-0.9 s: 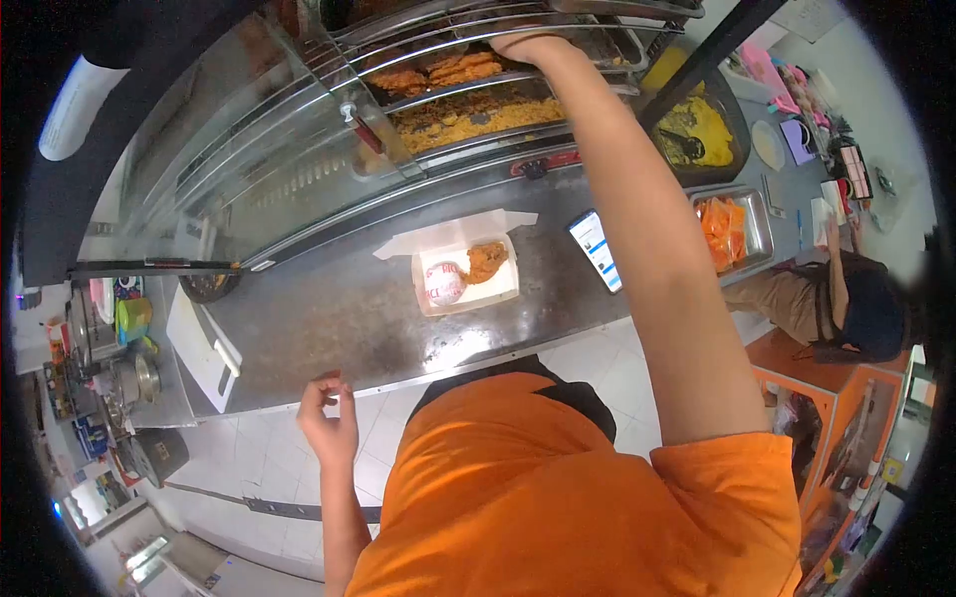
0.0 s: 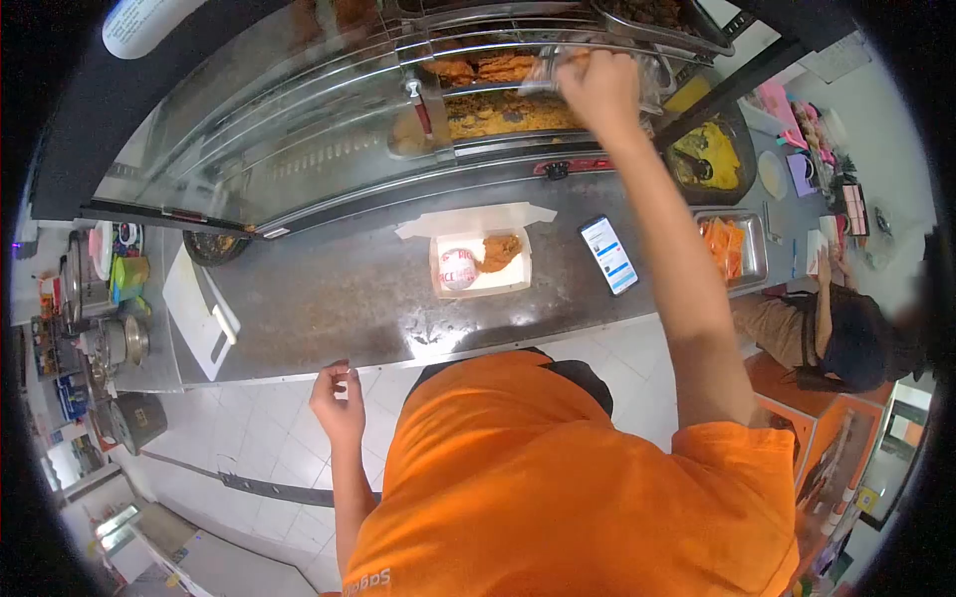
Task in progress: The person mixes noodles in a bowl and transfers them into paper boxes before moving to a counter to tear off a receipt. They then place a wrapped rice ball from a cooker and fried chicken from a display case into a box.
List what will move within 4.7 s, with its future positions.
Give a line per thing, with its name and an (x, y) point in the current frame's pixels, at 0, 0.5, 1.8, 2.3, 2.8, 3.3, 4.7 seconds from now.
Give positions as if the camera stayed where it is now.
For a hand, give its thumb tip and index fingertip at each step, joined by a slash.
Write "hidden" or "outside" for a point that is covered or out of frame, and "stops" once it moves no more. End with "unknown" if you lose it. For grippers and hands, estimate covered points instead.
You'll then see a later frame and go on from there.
white paper takeaway box: (480, 254) (480, 254) (482, 259) (507, 266) (677, 236) (658, 217) (658, 217)
fried chicken piece: hidden (497, 285) (507, 280) (526, 289) (689, 260) (676, 237) (676, 237)
clear plastic bag: (556, 75) (520, 253) (231, 265) (233, 257) stops
sliding glass display door: (291, 137) (291, 137) (291, 137) (291, 137) (291, 137) (282, 129) (526, 66)
left hand: (351, 373)/(347, 371) (375, 362)/(372, 359) (246, 286)/(213, 275) (394, 311)/(390, 296) (426, 296)/(425, 285) (474, 119)/(409, 97) unknown
right hand: (562, 71)/(582, 53) (522, 273)/(511, 256) (523, 260)/(533, 258) (552, 272)/(554, 268) (718, 253)/(719, 248) (719, 225)/(722, 219) (692, 282)/(697, 267)

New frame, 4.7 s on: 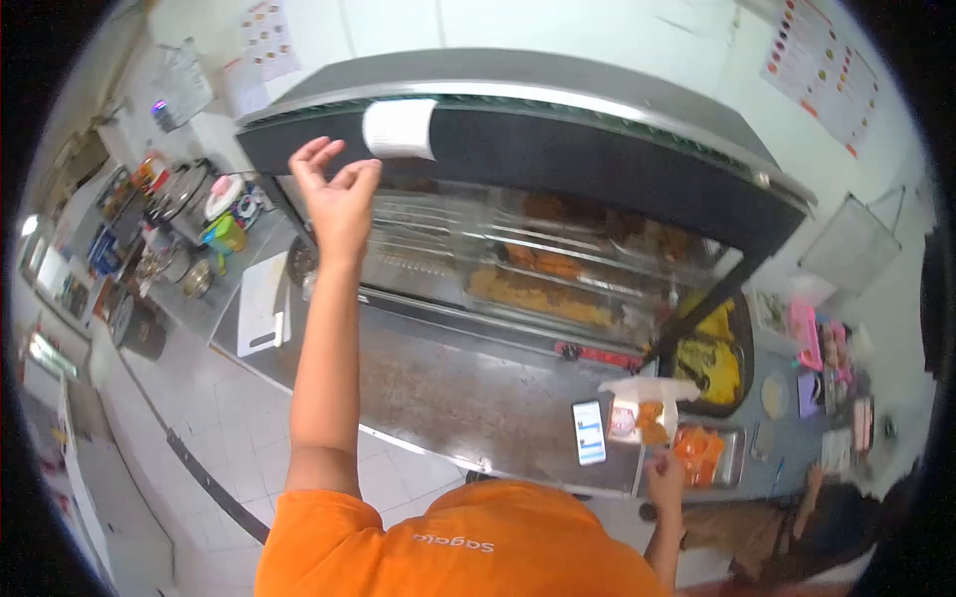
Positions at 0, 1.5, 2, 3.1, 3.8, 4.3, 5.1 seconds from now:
white paper receipt: (399, 128) (652, 435) (653, 419) (583, 468) hidden hidden hidden
left hand: (373, 162)/(328, 141) (604, 445)/(621, 405) (568, 485)/(571, 453) outside (253, 572)/(260, 577) unknown
right hand: (649, 465)/(658, 454) (642, 447)/(647, 432) (648, 424)/(650, 415) (489, 494)/(492, 485) (227, 432)/(228, 427) unknown

